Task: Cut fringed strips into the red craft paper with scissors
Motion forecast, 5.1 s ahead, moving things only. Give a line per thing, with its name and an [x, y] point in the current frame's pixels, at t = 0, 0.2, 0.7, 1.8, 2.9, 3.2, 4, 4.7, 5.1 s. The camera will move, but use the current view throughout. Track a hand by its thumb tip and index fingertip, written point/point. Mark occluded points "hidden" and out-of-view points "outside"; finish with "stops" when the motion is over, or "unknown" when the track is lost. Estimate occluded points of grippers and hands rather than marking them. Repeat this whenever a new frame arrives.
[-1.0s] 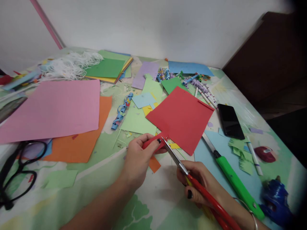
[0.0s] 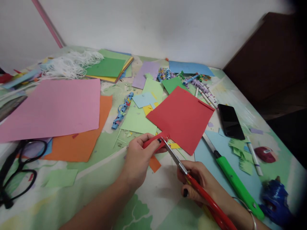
right hand: [181, 191]/[190, 185] [180, 191]/[190, 185] [182, 194]/[189, 186] [183, 191]/[188, 187] [183, 193]/[190, 186] [187, 196]/[190, 186] [179, 190]/[189, 185] [184, 192]/[190, 186] [181, 193]/[190, 187]

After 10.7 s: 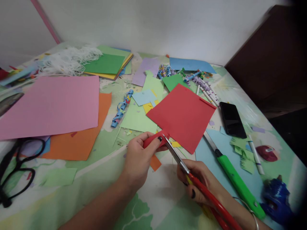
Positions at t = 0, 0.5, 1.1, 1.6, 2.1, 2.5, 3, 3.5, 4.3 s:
right hand: [187, 193]/[191, 186] [180, 191]/[190, 186] [185, 194]/[191, 185] [179, 191]/[189, 186] [182, 197]/[191, 186] [186, 194]/[190, 185] [181, 193]/[190, 187] [184, 197]/[190, 186] [178, 192]/[190, 186]

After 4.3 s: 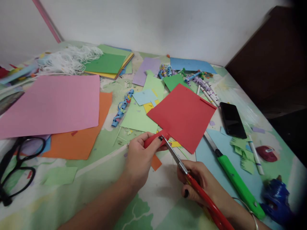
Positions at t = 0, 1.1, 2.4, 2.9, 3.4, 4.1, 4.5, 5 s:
right hand: [179, 191]/[190, 186] [181, 197]/[191, 185] [180, 190]/[190, 185] [182, 195]/[192, 186] [188, 192]/[191, 186] [181, 190]/[191, 185] [181, 189]/[190, 186] [177, 192]/[188, 185]

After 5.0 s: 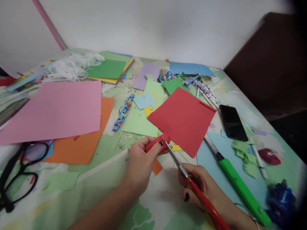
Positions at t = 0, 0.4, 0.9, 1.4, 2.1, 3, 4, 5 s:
scissors with red and yellow handles: [189, 180] [192, 179] [210, 206] [273, 182] [272, 196] [259, 201] [238, 189] [234, 193]
fringed red paper strip: [158, 141] [156, 140] [159, 143] [209, 179] [216, 188] [186, 159] [195, 172] [202, 181]
left hand: [163, 140]/[163, 144] [163, 139]/[161, 142] [165, 143]/[156, 145] [223, 195]/[196, 183] [212, 194]/[199, 192] [193, 167]/[182, 157] [184, 165]/[193, 169] [195, 182]/[211, 183]
right hand: [178, 197]/[189, 190] [189, 197]/[190, 189] outside/[203, 209] [257, 199]/[245, 175] [247, 205]/[254, 195] [272, 202]/[235, 184] [263, 199]/[237, 175] [248, 191]/[241, 207]

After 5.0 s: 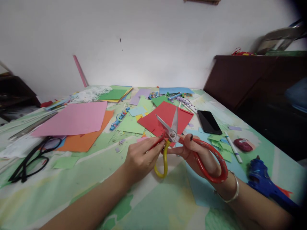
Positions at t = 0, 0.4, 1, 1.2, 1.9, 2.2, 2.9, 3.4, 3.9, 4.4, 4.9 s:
scissors with red and yellow handles: [175, 139] [174, 140] [174, 141] [174, 140] [195, 124] [194, 123] [190, 127] [183, 134] [178, 145] [176, 153] [173, 151]
fringed red paper strip: [160, 139] [160, 140] [163, 138] [164, 132] [132, 118] [137, 119] [144, 125] [143, 126] [140, 119] [144, 126] [145, 133]
left hand: [161, 148]/[169, 144] [160, 148]/[169, 146] [164, 154]/[169, 153] [162, 149]/[166, 149] [132, 122]/[133, 123] [141, 122]/[140, 125] [151, 131]/[150, 131] [150, 128]/[151, 132] [141, 120]/[142, 121] [146, 124]/[146, 126] [149, 128]/[146, 132]
right hand: [181, 135]/[179, 147] [180, 134]/[176, 144] [179, 136]/[175, 145] [179, 134]/[175, 144] [206, 116]/[199, 127] [209, 114]/[190, 123] [195, 124]/[178, 121] [184, 134]/[170, 134] [175, 157]/[168, 151] [170, 163]/[170, 159] [167, 162]/[169, 159]

